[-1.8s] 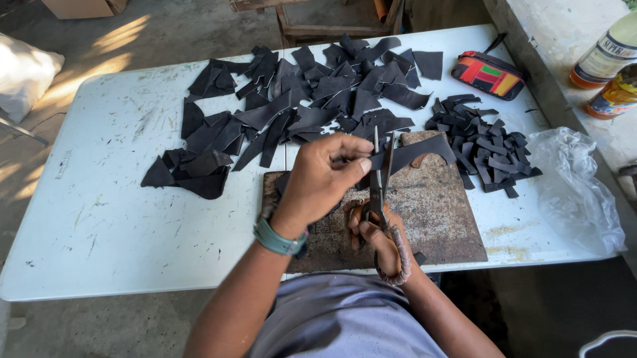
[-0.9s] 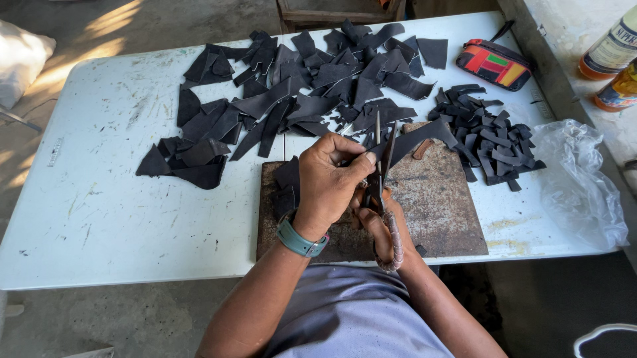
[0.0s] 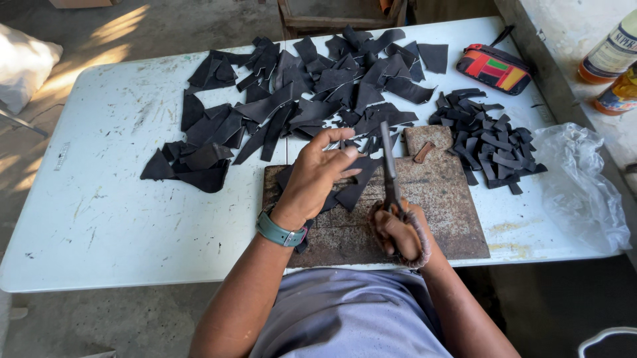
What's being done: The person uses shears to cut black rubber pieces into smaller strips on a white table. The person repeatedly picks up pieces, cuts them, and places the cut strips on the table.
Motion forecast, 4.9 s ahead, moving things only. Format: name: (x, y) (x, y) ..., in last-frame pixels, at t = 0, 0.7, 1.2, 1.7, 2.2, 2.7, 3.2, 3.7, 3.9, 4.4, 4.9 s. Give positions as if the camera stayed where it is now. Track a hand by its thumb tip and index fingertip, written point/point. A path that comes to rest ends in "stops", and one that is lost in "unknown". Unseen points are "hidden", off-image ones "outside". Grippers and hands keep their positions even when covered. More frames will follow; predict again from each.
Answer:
large shears with wrapped handles: (392, 189) (483, 185) (493, 187) (473, 184) (396, 219) (380, 194) (374, 192) (369, 202) (368, 197) (362, 197) (358, 190)
long black rubber piece: (356, 185) (379, 162) (379, 162) (363, 167) (362, 151) (347, 145) (345, 142) (340, 151) (339, 149) (331, 149) (338, 154)
small black rubber strip: (347, 146) (408, 208) hidden hidden hidden hidden hidden hidden hidden hidden hidden
left hand: (352, 152)/(355, 134) (401, 206)/(409, 198) (356, 121)/(356, 120) (364, 183)/(354, 168) (346, 159)/(355, 147) (360, 158)/(355, 139) (339, 144)/(342, 132) (308, 148)/(338, 141) (311, 152)/(338, 148) (338, 154)/(331, 140) (345, 157)/(334, 162)
right hand: (380, 215)/(382, 224) (456, 208)/(448, 218) (466, 202)/(456, 211) (446, 196)/(434, 203) (390, 242)/(389, 243) (367, 217)/(367, 224) (362, 217)/(359, 224) (350, 217)/(353, 224) (350, 215)/(351, 221) (347, 218)/(347, 220) (346, 210)/(347, 195)

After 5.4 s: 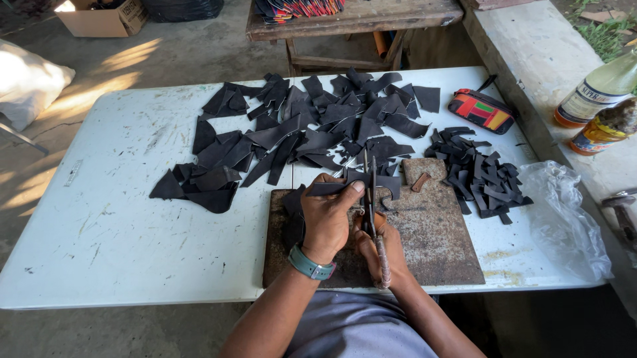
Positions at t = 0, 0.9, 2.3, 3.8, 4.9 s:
large shears with wrapped handles: (369, 214) (369, 234) (379, 221) (373, 228) (376, 227)
long black rubber piece: (353, 180) (333, 158) (347, 159) (361, 159) (367, 173)
left hand: (358, 186)/(347, 188) (337, 177)/(336, 172) (339, 176)/(337, 171) (354, 171)/(352, 167) (364, 186)/(363, 187)
right hand: (360, 237)/(358, 233) (361, 259)/(358, 252) (372, 248)/(361, 244) (360, 242)/(362, 250) (361, 245)/(366, 254)

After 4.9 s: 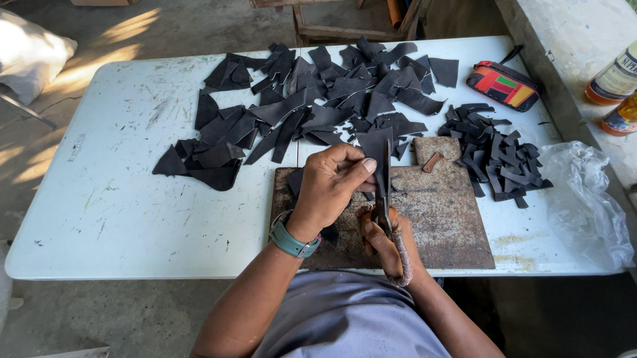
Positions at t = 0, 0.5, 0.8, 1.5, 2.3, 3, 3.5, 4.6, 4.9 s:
large shears with wrapped handles: (383, 207) (381, 209) (384, 203) (377, 208) (378, 197) (387, 208) (420, 191) (472, 192) (534, 196)
long black rubber piece: (375, 149) (381, 151) (382, 158) (369, 150) (380, 162) (372, 170) (354, 187) (374, 217) hidden
left hand: (371, 164)/(370, 165) (375, 164)/(376, 165) (376, 172)/(375, 175) (354, 156)/(354, 145) (371, 164)/(365, 160) (365, 172)/(364, 162) (342, 157)/(358, 156) (378, 206)/(381, 206) (461, 145)/(462, 124)
right hand: (366, 225)/(371, 235) (360, 220)/(361, 227) (367, 221)/(364, 215) (365, 230)/(360, 223) (363, 219)/(358, 213) (377, 232)/(378, 235) (404, 206)/(403, 221) (454, 210)/(448, 223) (510, 209)/(496, 220)

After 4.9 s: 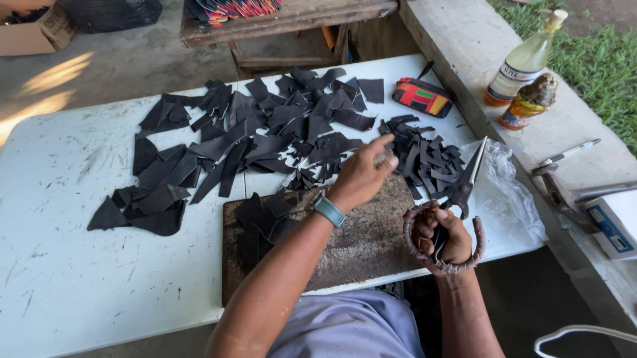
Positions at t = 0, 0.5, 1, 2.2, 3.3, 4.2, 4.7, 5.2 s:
large shears with wrapped handles: (459, 197) (434, 187) (414, 198) (371, 222) (320, 236) (322, 231) (326, 230) (328, 229)
wide angular black rubber piece: hidden (263, 217) (263, 217) (265, 166) (280, 182) (284, 187) (285, 187) (289, 186)
left hand: (392, 160)/(390, 141) (261, 205)/(259, 198) (242, 205)/(244, 197) (263, 167)/(256, 166) (288, 197)/(288, 183) (295, 197)/(287, 176) (296, 196)/(289, 177) (299, 194)/(296, 182)
right hand: (442, 211)/(433, 223) (435, 202)/(428, 215) (419, 208)/(416, 225) (362, 253)/(347, 261) (312, 262)/(309, 254) (312, 254)/(313, 247) (312, 246)/(315, 251) (311, 246)/(319, 258)

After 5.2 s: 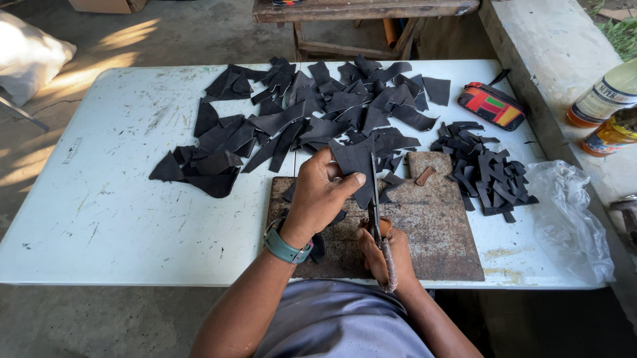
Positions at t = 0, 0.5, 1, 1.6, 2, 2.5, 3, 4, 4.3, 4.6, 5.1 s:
large shears with wrapped handles: (375, 217) (384, 218) (383, 219) (377, 222) (382, 220) (386, 221) (392, 222) (381, 231) stops
wide angular black rubber piece: (355, 165) (369, 187) (365, 186) (361, 174) (367, 172) (364, 175) (365, 173) (378, 173) stops
left hand: (360, 175)/(358, 163) (373, 182)/(373, 185) (371, 181)/(368, 176) (365, 179)/(366, 164) (370, 182)/(359, 154) (368, 185)/(360, 153) (346, 132)/(336, 114) (368, 179)/(360, 160) (368, 177)/(360, 159) (363, 172)/(360, 164) (361, 170)/(357, 163)
right hand: (357, 230)/(362, 244) (368, 237)/(365, 228) (366, 231)/(363, 236) (365, 246)/(360, 237) (368, 241)/(366, 232) (377, 243)/(378, 246) (378, 242)/(384, 252) (372, 252)/(367, 247) (375, 250)/(376, 255) (374, 253)/(371, 252) (371, 249)/(370, 251)

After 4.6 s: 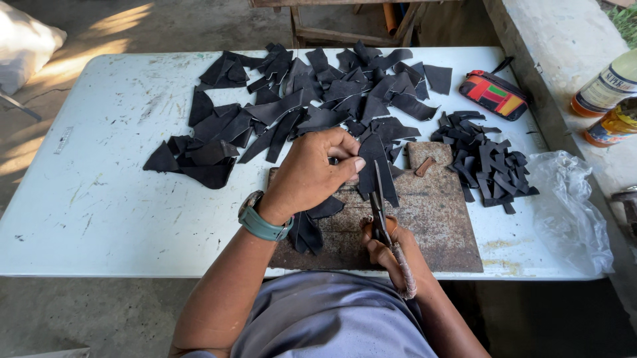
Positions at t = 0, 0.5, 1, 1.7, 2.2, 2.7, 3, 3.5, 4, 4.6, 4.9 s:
large shears with wrapped handles: (380, 221) (378, 222) (379, 221) (379, 217) (378, 216) (386, 214) (376, 217) (378, 210) (379, 208) (407, 204) (425, 200)
wide angular black rubber piece: (375, 165) (374, 165) (377, 167) (379, 176) (379, 176) (381, 191) (371, 164) (380, 174) (380, 175) (358, 187) (357, 198)
left hand: (361, 162)/(358, 155) (359, 161)/(355, 154) (363, 166)/(358, 165) (367, 176)/(362, 174) (367, 175)/(363, 175) (377, 188)/(374, 187) (358, 167)/(356, 158) (369, 177)/(371, 168) (371, 175)/(366, 170) (359, 176)/(358, 163) (346, 160)/(366, 159)
right hand: (371, 245)/(368, 243) (368, 241)/(367, 243) (365, 243)/(365, 244) (366, 238)/(364, 240) (362, 232)/(367, 245) (369, 233)/(365, 235) (366, 242)/(360, 237) (364, 230)/(360, 219) (366, 227)/(364, 226) (389, 225)/(391, 240) (410, 215)/(405, 229)

